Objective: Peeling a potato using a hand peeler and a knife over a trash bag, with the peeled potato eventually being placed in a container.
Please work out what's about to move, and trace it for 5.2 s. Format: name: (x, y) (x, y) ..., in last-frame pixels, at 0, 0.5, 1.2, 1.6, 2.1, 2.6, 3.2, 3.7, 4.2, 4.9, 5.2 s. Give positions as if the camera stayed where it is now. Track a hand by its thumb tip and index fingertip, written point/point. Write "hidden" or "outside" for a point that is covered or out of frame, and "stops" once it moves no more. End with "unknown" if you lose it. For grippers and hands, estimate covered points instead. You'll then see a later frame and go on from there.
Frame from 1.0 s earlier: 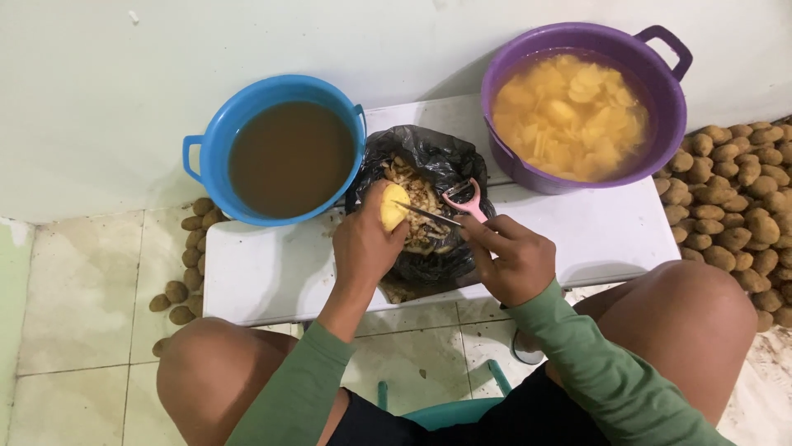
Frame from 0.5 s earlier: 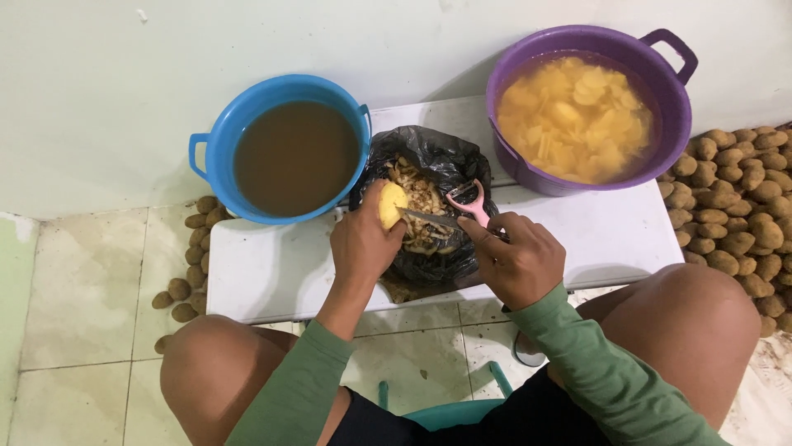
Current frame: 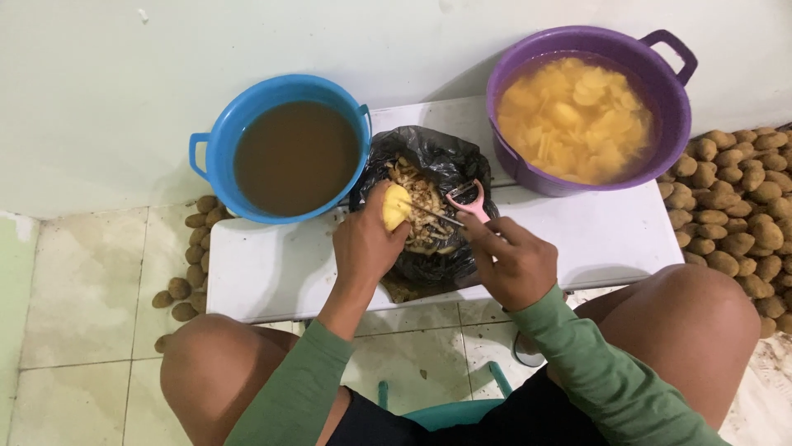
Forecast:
peeled yellow potato: (395, 207) (395, 210) (395, 210) (398, 208) (396, 208) (401, 210) (403, 217) (391, 221) (398, 235) (403, 228) (400, 226)
steel kitchen knife: (457, 223) (463, 224) (462, 213) (468, 203) (461, 213) (470, 209) (464, 214) (457, 221) (457, 214) (452, 224) (460, 217)
left hand: (406, 225)/(387, 185) (405, 225)/(386, 186) (418, 222)/(416, 207) (414, 222)/(423, 221) (382, 204)/(421, 219) (420, 225)/(415, 189) (406, 223)/(392, 165) (393, 243)/(407, 200) (385, 201)/(418, 234) (386, 197)/(399, 201) (379, 202)/(403, 205)
right hand: (475, 233)/(461, 223) (474, 232)/(462, 221) (472, 224)/(469, 205) (476, 218)/(471, 202) (475, 224)/(462, 207) (480, 219)/(477, 202) (473, 223)/(469, 207) (470, 228)/(466, 210) (468, 224)/(457, 208) (467, 231)/(462, 218) (471, 226)/(464, 211)

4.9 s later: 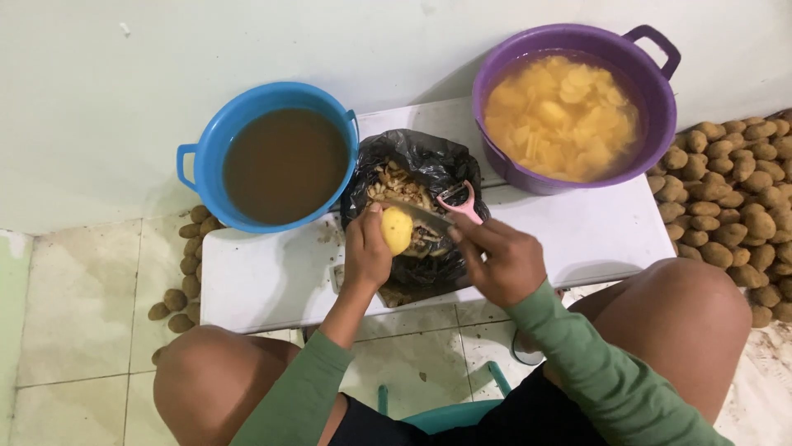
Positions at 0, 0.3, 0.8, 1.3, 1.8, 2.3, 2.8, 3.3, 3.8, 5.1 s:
peeled yellow potato: (395, 230) (392, 229) (393, 230) (394, 226) (369, 212) (355, 230) (353, 236) (368, 225) (367, 222) (431, 214)
steel kitchen knife: (443, 225) (451, 218) (452, 197) (439, 231) (458, 234) (499, 213) (499, 214) (530, 211) (516, 207) (528, 227)
left hand: (377, 201)/(391, 204) (370, 206)/(395, 207) (376, 205)/(398, 209) (432, 220)/(399, 225) (399, 202)/(373, 211) (385, 241)/(345, 237) (388, 241)/(345, 241) (396, 237)/(375, 223) (401, 263)/(371, 203) (388, 210)/(390, 208)
right hand: (459, 232)/(453, 220) (462, 227)/(455, 213) (469, 213)/(464, 198) (442, 241)/(446, 215) (459, 244)/(465, 217) (501, 232)/(511, 203) (501, 233)/(510, 206) (530, 229)/(534, 201) (496, 225)/(500, 202) (440, 208)/(428, 202)

